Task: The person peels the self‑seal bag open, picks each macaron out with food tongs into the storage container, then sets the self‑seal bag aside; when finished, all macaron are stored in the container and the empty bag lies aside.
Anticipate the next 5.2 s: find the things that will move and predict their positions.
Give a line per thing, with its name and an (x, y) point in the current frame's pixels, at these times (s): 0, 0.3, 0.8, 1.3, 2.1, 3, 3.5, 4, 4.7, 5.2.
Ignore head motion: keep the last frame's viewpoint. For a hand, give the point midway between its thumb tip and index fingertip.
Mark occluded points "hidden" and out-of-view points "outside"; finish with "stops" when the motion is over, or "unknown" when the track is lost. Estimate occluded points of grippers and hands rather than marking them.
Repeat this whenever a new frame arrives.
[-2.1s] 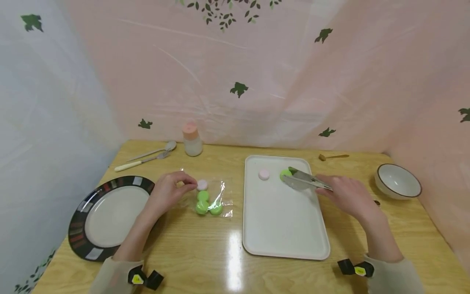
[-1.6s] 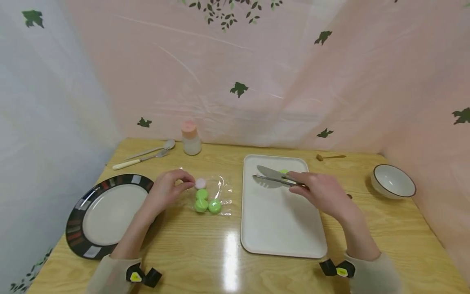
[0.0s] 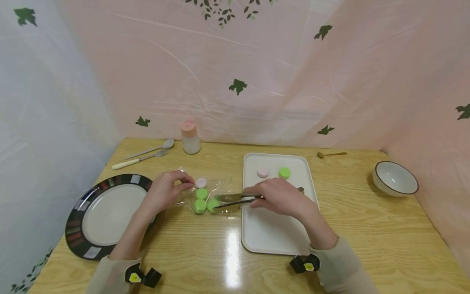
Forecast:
metal food tongs: (245, 198) (244, 200) (244, 197) (245, 195) (260, 185) (297, 189) stops
green macaron: (214, 206) (213, 207) (214, 201) (217, 198) (229, 187) (263, 187) stops
right hand: (247, 202) (246, 203) (247, 201) (249, 200) (262, 190) (297, 193) stops

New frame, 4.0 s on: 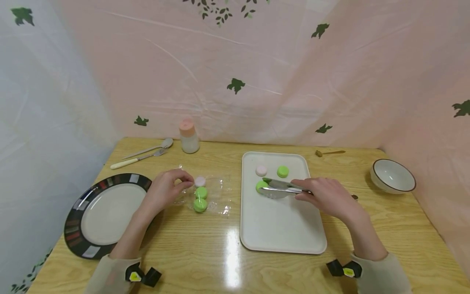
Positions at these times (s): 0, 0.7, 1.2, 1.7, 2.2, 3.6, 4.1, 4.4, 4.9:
metal food tongs: (293, 189) (293, 189) (295, 188) (258, 186) (250, 183) (230, 190) (231, 190) (237, 189) (235, 189)
right hand: (294, 193) (294, 193) (294, 190) (261, 191) (252, 190) (234, 195) (234, 196) (240, 196) (239, 197)

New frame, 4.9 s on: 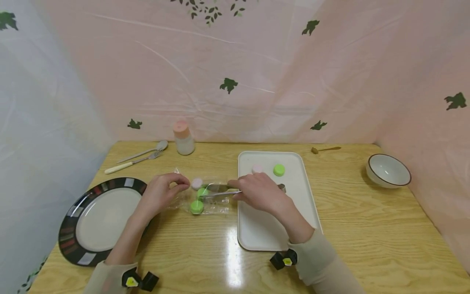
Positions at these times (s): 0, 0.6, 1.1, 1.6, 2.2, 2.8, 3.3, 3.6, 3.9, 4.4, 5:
metal food tongs: (231, 189) (242, 187) (302, 184) (313, 189) (312, 190) (312, 189) (313, 189) (314, 189) (317, 186) (275, 182) (246, 185)
green macaron: (203, 194) (212, 189) (267, 181) (279, 187) stops
right hand: (235, 197) (245, 192) (301, 189) (314, 194) (314, 194) (313, 194) (314, 194) (315, 193) (316, 189) (276, 186) (248, 188)

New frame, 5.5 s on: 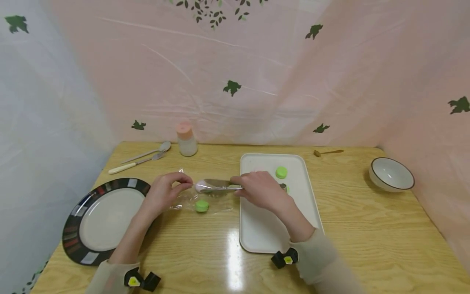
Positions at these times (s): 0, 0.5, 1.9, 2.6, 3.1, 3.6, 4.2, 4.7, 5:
metal food tongs: (230, 186) (227, 185) (235, 188) (248, 188) (291, 198) (295, 205) stops
pink macaron: (201, 186) (200, 185) (207, 187) (220, 188) (257, 198) (260, 206) stops
right hand: (236, 191) (230, 190) (238, 194) (252, 193) (292, 203) (296, 209) stops

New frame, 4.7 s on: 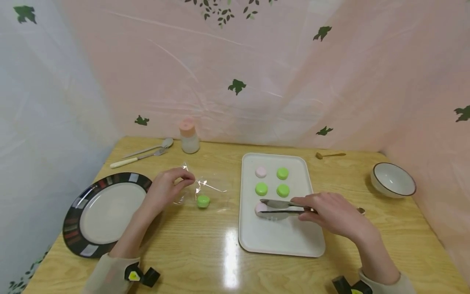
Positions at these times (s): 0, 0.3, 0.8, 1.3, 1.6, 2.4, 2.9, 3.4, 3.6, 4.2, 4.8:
metal food tongs: (295, 208) (295, 208) (293, 201) (256, 184) (244, 189) (252, 179) (233, 190) (232, 191) (230, 191) (235, 188) (245, 181)
green macaron: (203, 201) (203, 201) (203, 201) (203, 201) (203, 201) (203, 201) (203, 201) (204, 198) (204, 196) (208, 192) (217, 184)
right hand: (296, 213) (296, 213) (290, 205) (259, 189) (248, 193) (253, 184) (238, 192) (234, 194) (235, 196) (239, 192) (247, 185)

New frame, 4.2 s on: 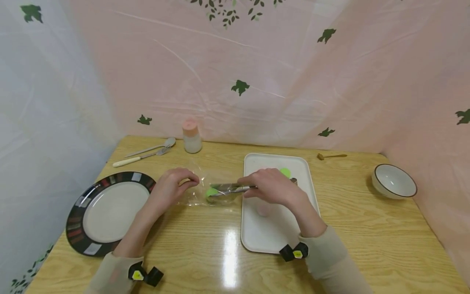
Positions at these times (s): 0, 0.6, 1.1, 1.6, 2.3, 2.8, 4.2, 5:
metal food tongs: (238, 188) (248, 181) (248, 183) (258, 180) (322, 195) (322, 207) (335, 196) (348, 190)
green macaron: (211, 192) (220, 184) (220, 187) (229, 181) (284, 192) (285, 209) stops
right hand: (242, 192) (250, 185) (251, 186) (261, 183) (322, 198) (323, 211) (334, 198) (345, 185)

